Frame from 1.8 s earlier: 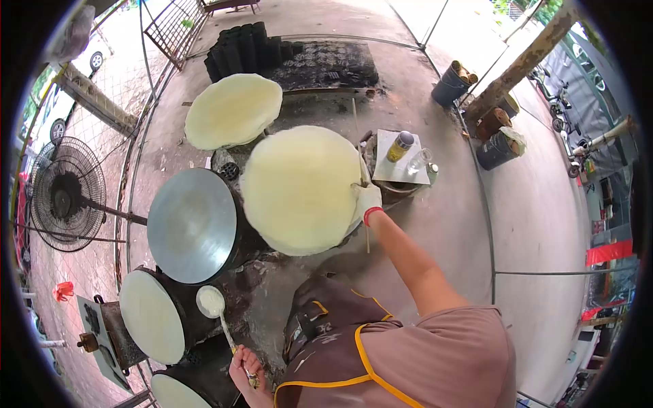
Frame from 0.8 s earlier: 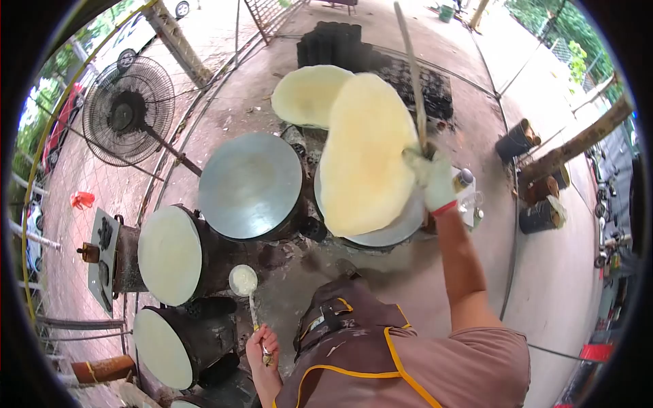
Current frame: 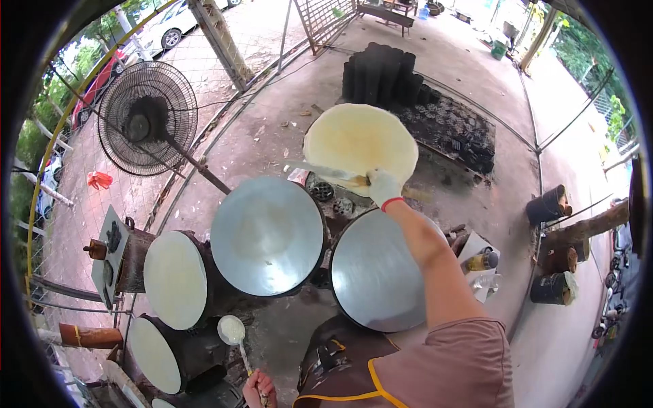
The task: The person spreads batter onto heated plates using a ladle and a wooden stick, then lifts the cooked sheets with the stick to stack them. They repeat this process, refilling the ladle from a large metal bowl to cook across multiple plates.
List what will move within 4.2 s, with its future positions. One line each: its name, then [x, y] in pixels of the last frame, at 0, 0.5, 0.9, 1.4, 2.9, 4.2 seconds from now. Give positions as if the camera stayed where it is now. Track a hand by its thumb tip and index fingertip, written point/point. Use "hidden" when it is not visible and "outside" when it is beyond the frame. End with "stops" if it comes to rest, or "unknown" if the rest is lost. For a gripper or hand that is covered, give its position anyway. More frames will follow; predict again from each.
long-handled metal ladle: [244, 356] [244, 378] outside outside outside outside
flat spreading stick with wooden handle: [347, 178] [299, 231] outside outside outside outside
left hand: [257, 381]/[266, 391] [258, 399]/[262, 403] outside outside outside outside
right hand: [372, 180]/[370, 178] [331, 258]/[329, 244] outside [284, 329]/[285, 330] [281, 349]/[283, 350] outside

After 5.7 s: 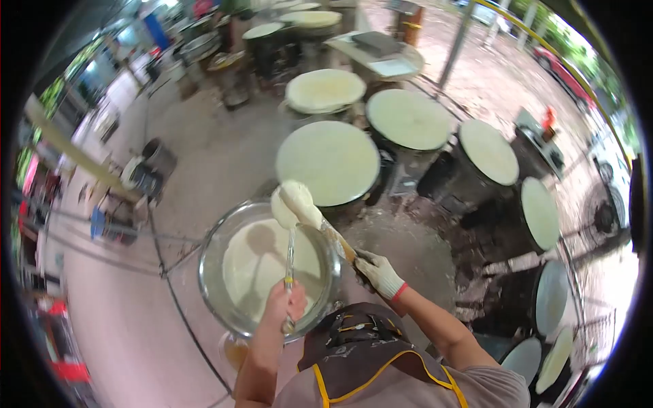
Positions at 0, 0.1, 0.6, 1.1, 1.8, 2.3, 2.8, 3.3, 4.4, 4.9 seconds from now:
long-handled metal ladle: [291, 255] [329, 245] [512, 353] [537, 397] [527, 384] [540, 369] [544, 353] [543, 333] [520, 348] [511, 359]
flat spreading stick with wooden handle: [342, 245] [385, 241] [513, 356] outside [502, 398] [499, 396] [523, 386] [511, 396] [509, 407] [512, 399]
left hand: [297, 289]/[293, 290] [337, 301]/[332, 297] [500, 359]/[498, 360] [524, 401]/[525, 398] [524, 370]/[527, 371] [537, 353]/[541, 354] [544, 329]/[549, 339] [536, 321]/[538, 320] [508, 350]/[511, 345] [498, 359]/[502, 355]
right hand: [357, 261]/[352, 254] [402, 272]/[394, 260] [503, 373]/[510, 364] outside [499, 397]/[496, 397] [500, 392]/[496, 394] [520, 387]/[516, 386] [510, 393]/[508, 392] [509, 406]/[506, 405] [512, 399]/[509, 396]

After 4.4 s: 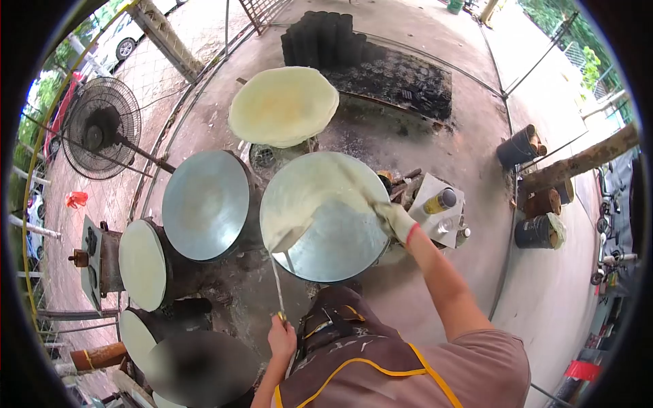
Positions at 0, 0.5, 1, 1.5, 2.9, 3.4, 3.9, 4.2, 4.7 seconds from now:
long-handled metal ladle: [278, 279] [298, 293] [289, 296] [171, 319] [292, 369] [297, 351] [287, 338] [295, 335] [306, 327]
flat spreading stick with wooden handle: [375, 204] [360, 222] [353, 266] [289, 288] [373, 279] [388, 252] [368, 265] [370, 253] [374, 223]
left hand: [289, 323]/[281, 320] [305, 338]/[298, 334] [287, 339]/[282, 334] [198, 357]/[195, 352] [307, 402]/[306, 391] [308, 390]/[308, 379] [289, 372]/[290, 363] [299, 364]/[300, 357] [308, 353]/[308, 355]
right hand: [373, 210]/[373, 216] [360, 228]/[356, 228] [367, 277]/[363, 274] [284, 301]/[291, 295] [375, 294]/[376, 291] [391, 267]/[394, 260] [364, 277]/[361, 269] [370, 267]/[370, 260] [373, 240]/[368, 235]

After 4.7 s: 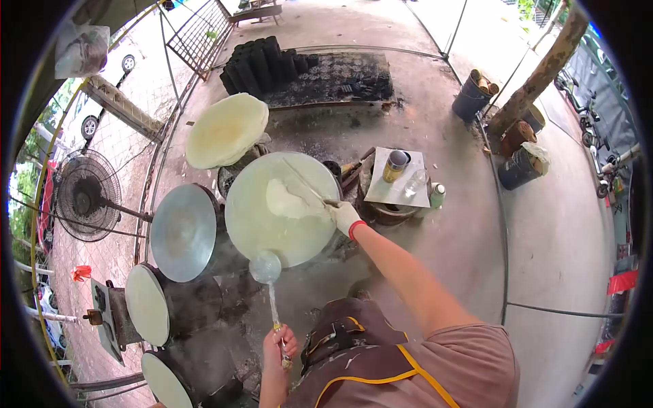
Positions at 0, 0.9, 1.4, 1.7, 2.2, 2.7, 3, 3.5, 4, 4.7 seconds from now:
long-handled metal ladle: [273, 302] [256, 267] [153, 241] [178, 228] [159, 221] [144, 230] [139, 242] [139, 259] [136, 271] [126, 299]
flat spreading stick with wooden handle: [320, 198] [310, 244] [235, 228] [212, 236] [197, 245] [178, 226] [174, 231] [179, 227] [171, 241] [175, 240]
left hand: [282, 328]/[283, 331] [263, 296]/[267, 294] [170, 276]/[168, 273] [182, 252]/[179, 248] [158, 248]/[156, 242] [144, 262]/[141, 246] [141, 272]/[137, 257] [139, 292]/[136, 278] [146, 299]/[142, 292] [141, 311]/[141, 311]
right hand: [324, 213]/[320, 211] [321, 261]/[320, 253] [239, 247]/[245, 241] [213, 253]/[218, 243] [191, 246]/[198, 241] [177, 233]/[183, 229] [175, 236]/[180, 233] [180, 228]/[185, 225] [175, 239]/[180, 241] [180, 235]/[187, 236]

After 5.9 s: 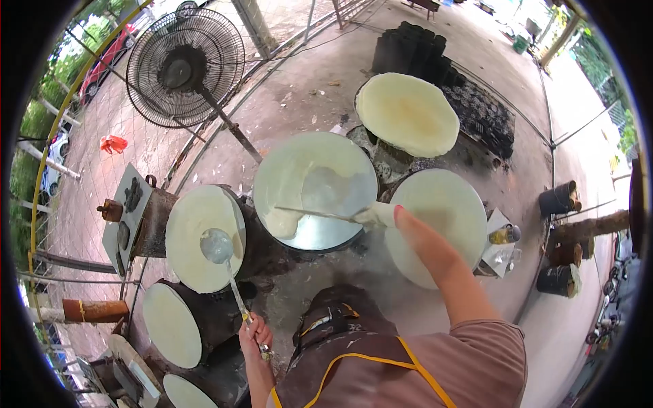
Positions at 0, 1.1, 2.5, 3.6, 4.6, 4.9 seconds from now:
long-handled metal ladle: [235, 288] [198, 328] [265, 317] [274, 299] [285, 262] [299, 257]
flat spreading stick with wooden handle: [339, 217] [295, 270] [369, 212] [344, 220] [353, 237] [333, 250]
left hand: [253, 320]/[253, 316] [205, 356]/[209, 352] [274, 353]/[278, 347] [271, 328]/[280, 330] [300, 294]/[298, 296] [311, 276]/[309, 282]
right hand: [357, 220]/[353, 219] [284, 277]/[284, 278] [373, 226]/[378, 217] [342, 227]/[345, 220] [368, 249]/[363, 246] [346, 269]/[343, 262]

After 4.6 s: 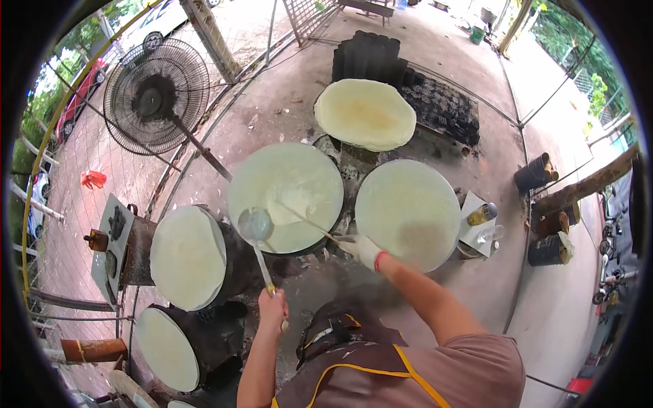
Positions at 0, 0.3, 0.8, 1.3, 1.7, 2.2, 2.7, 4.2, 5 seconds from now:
long-handled metal ladle: [262, 263] [274, 256] [235, 316] [177, 400] outside outside [148, 369] [201, 286] outside
flat spreading stick with wooden handle: [324, 233] [309, 249] [294, 270] [154, 313] [153, 323] [155, 303] [208, 230] [348, 136] hidden
large round pale yellow cooked sheet: [167, 349] [167, 349] [167, 349] [167, 349] [167, 353] [162, 342] [185, 261] [360, 104] hidden
left hand: [281, 292]/[279, 294] [288, 272]/[287, 279] [248, 339]/[250, 346] [192, 407]/[192, 407] outside outside [157, 382]/[159, 384] [213, 306]/[216, 319] outside
right hand: [341, 241]/[337, 240] [323, 264]/[320, 259] [307, 281]/[302, 274] [162, 322]/[163, 313] [158, 331]/[166, 324] [164, 319]/[167, 312] [202, 239]/[211, 231] [360, 135]/[359, 135] [267, 271]/[255, 265]

